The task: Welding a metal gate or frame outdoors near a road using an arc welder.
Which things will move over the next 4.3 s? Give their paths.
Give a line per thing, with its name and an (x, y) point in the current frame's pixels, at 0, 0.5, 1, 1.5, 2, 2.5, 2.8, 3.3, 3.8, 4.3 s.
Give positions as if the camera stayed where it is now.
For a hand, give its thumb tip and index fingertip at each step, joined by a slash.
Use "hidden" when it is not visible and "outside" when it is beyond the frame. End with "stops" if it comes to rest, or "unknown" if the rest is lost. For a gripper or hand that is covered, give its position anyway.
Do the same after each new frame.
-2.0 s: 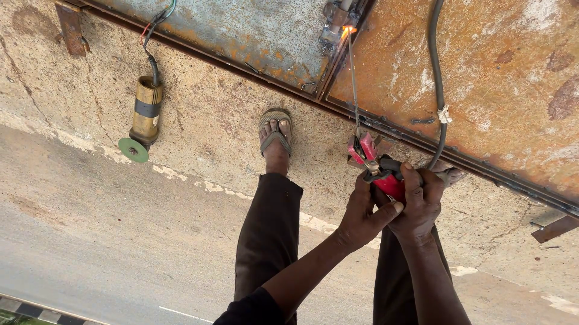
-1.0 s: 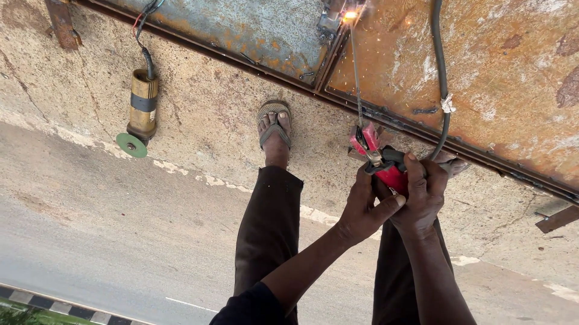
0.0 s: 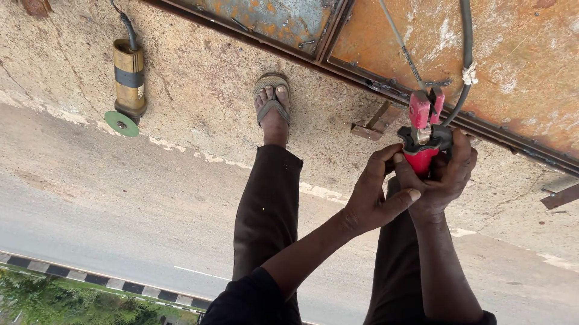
red electrode holder with welding rod: (422, 137) (409, 143) (410, 139) (466, 146) (501, 148) (486, 90) (466, 65) (452, 66) (461, 61) (461, 58)
left hand: (416, 196)/(399, 146) (410, 197)/(396, 151) (412, 195)/(396, 147) (412, 197)/(400, 150) (415, 190)/(403, 150) (418, 186)/(402, 139) (410, 190)/(405, 138) stops
right hand: (401, 154)/(455, 134) (394, 162)/(444, 135) (393, 158)/(444, 133) (428, 163)/(493, 137) (462, 161)/(532, 142) (442, 109)/(529, 99) (424, 92)/(506, 72) (417, 92)/(492, 68) (422, 87)/(501, 63) (423, 83)/(503, 58)

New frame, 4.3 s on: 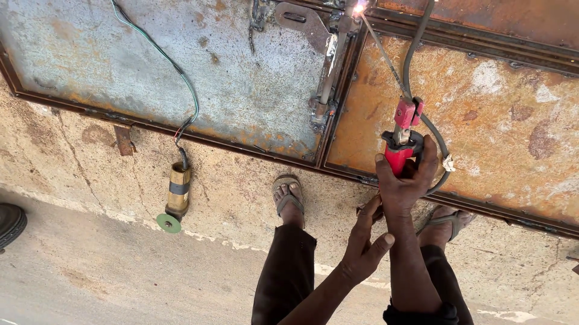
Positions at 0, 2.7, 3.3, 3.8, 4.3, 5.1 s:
red electrode holder with welding rod: (402, 139) (469, 233) (465, 234) (457, 239) (434, 222) (353, 198)
right hand: (382, 157)/(428, 137) (461, 231)/(461, 236) (466, 231)/(458, 240) (458, 234)/(452, 238) (418, 219)/(434, 214) (356, 212)/(367, 193)

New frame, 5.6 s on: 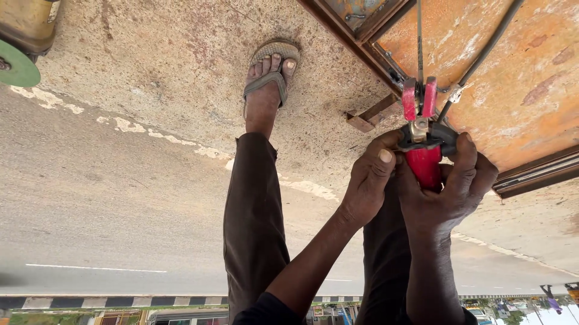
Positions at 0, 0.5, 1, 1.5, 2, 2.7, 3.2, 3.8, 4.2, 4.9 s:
red electrode holder with welding rod: (421, 138) (406, 139) (405, 141) (478, 131) (384, 139) (386, 144) (389, 143) (411, 124) (405, 95) (402, 87)
left hand: (384, 153)/(404, 134) (384, 160)/(404, 136) (393, 161)/(406, 140) (394, 171)/(401, 140) (386, 162)/(387, 134) (390, 165)/(391, 136) (393, 165)/(394, 138) (410, 146)/(416, 125) (395, 115)/(408, 111) (403, 122)/(405, 97)
right hand: (402, 155)/(464, 139) (392, 156)/(449, 136) (395, 155)/(444, 133) (435, 155)/(483, 126) (378, 150)/(419, 138) (384, 156)/(419, 142) (383, 156)/(420, 140) (402, 153)/(461, 116) (403, 136)/(456, 85) (407, 134)/(451, 73)

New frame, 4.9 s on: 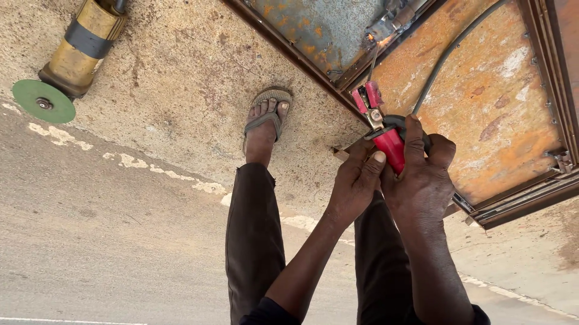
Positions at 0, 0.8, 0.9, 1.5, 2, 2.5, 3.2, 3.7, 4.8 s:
red electrode holder with welding rod: (379, 126) (375, 124) (375, 125) (376, 126) (381, 142) (485, 148) (391, 147) (388, 143) (384, 147)
left hand: (380, 153)/(383, 135) (381, 151)/(384, 146) (380, 152)/(384, 145) (380, 153)/(380, 137) (376, 152)/(379, 143) (399, 163)/(400, 152) (391, 158)/(389, 156) (389, 160)/(388, 165) (369, 155)/(382, 152)
right hand: (386, 164)/(414, 117) (385, 163)/(412, 114) (385, 164)/(412, 113) (383, 165)/(410, 117) (384, 166)/(412, 133) (462, 166)/(490, 143) (389, 168)/(425, 144) (390, 173)/(424, 139) (379, 170)/(420, 138)

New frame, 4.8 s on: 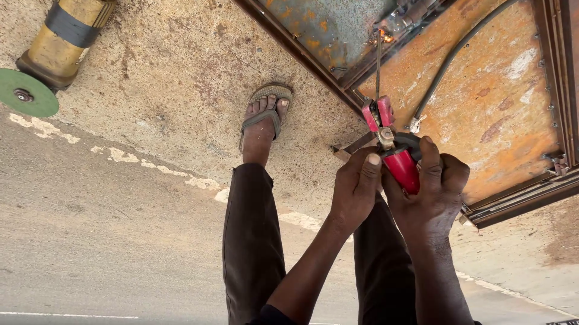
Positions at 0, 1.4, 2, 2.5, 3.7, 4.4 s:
red electrode holder with welding rod: (390, 145) (393, 134) (388, 149) stops
right hand: (385, 169)/(429, 137) (387, 161)/(431, 134) (382, 165)/(423, 147) stops

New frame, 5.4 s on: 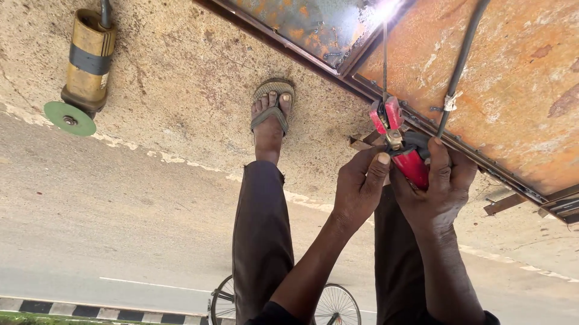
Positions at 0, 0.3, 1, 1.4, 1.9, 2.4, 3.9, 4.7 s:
right hand: (393, 161)/(436, 138) (390, 163)/(435, 136) (391, 165)/(436, 142) (391, 161)/(435, 131) (393, 160)/(433, 130) (390, 164)/(433, 136) (391, 161)/(432, 130) (393, 156)/(434, 126)

